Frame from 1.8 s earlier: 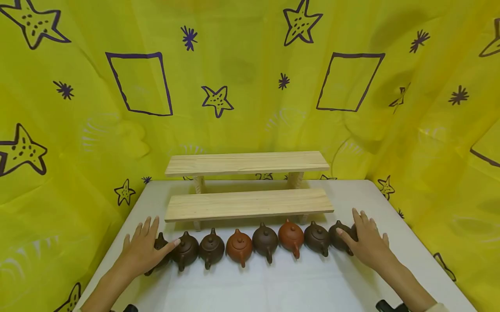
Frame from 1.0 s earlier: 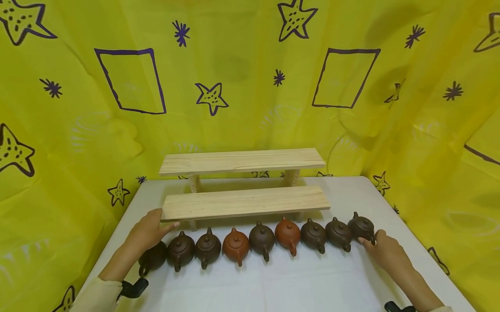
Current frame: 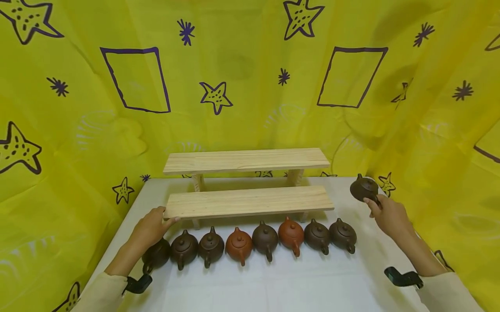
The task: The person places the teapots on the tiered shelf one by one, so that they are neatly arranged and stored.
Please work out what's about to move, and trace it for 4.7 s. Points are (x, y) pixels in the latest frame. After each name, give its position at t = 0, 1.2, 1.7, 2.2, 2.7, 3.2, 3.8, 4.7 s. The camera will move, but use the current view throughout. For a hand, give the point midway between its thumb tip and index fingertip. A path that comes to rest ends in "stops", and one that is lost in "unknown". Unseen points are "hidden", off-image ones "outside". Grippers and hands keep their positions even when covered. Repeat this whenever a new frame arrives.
dark brown clay teapot: (364, 189) (315, 151) stops
dark brown clay teapot: (342, 234) (342, 234) (342, 234) (342, 234) (342, 234) (342, 234) (346, 217) (298, 159)
right hand: (374, 206) (323, 162) (330, 179) (352, 237) (351, 252) (351, 252) (355, 236) (307, 174)

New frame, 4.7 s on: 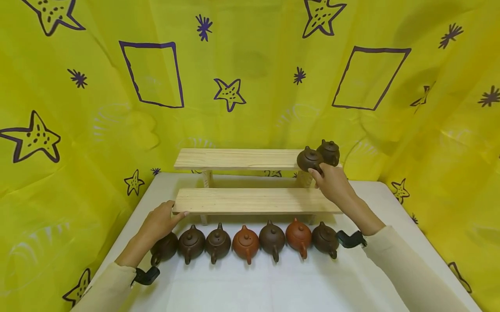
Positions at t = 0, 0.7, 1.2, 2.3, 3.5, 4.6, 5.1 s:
dark brown clay teapot: (325, 238) (325, 238) (325, 238) (325, 238) (327, 227) (281, 158) (279, 154)
right hand: (319, 176) (311, 165) (313, 170) (333, 256) (335, 249) (287, 173) (284, 166)

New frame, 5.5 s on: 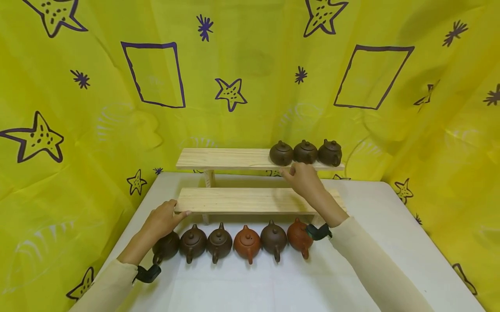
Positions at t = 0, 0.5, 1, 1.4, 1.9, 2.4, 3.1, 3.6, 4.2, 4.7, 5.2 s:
red clay teapot: (299, 236) (299, 236) (300, 235) (300, 235) (302, 236) (295, 210) (258, 159) (256, 154) stops
right hand: (291, 177) (310, 238) (311, 258) (309, 258) (313, 256) (307, 232) (267, 176) (261, 168) (262, 166) (271, 207) (283, 264)

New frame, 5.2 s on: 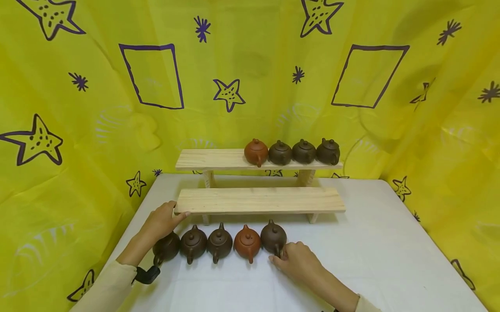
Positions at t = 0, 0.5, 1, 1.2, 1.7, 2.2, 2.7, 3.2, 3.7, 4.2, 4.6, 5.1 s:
dark brown clay teapot: (273, 237) (274, 238) (275, 238) (274, 234) (257, 203) (236, 167) (231, 155) stops
right hand: (283, 263) (282, 260) (286, 260) (285, 256) (267, 223) (244, 184) (236, 169) (234, 164) (239, 180) (249, 252) (261, 261) (259, 260)

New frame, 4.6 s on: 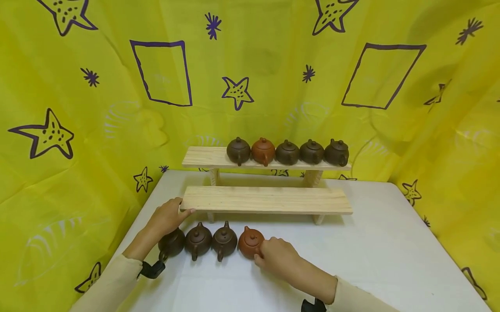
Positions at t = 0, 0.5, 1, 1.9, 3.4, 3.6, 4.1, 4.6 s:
red clay teapot: (251, 243) (252, 242) (287, 218) (338, 196) stops
right hand: (265, 261) (263, 260) (298, 239) (346, 211) (235, 268) (229, 266) (240, 262) (242, 260)

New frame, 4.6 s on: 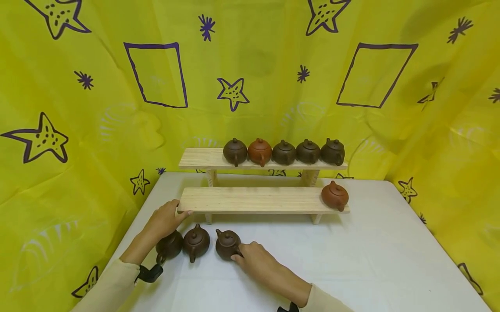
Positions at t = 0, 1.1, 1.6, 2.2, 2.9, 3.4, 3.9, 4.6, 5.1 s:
dark brown clay teapot: (228, 244) (300, 198) (309, 195) stops
dark brown clay teapot: (196, 242) (196, 242) (196, 242) (196, 242) (196, 242) (196, 242) (197, 243) (214, 229) (269, 195)
right hand: (240, 261) (309, 217) (317, 212) (318, 214) (252, 245) (204, 262) (209, 258) (227, 244) (276, 213)

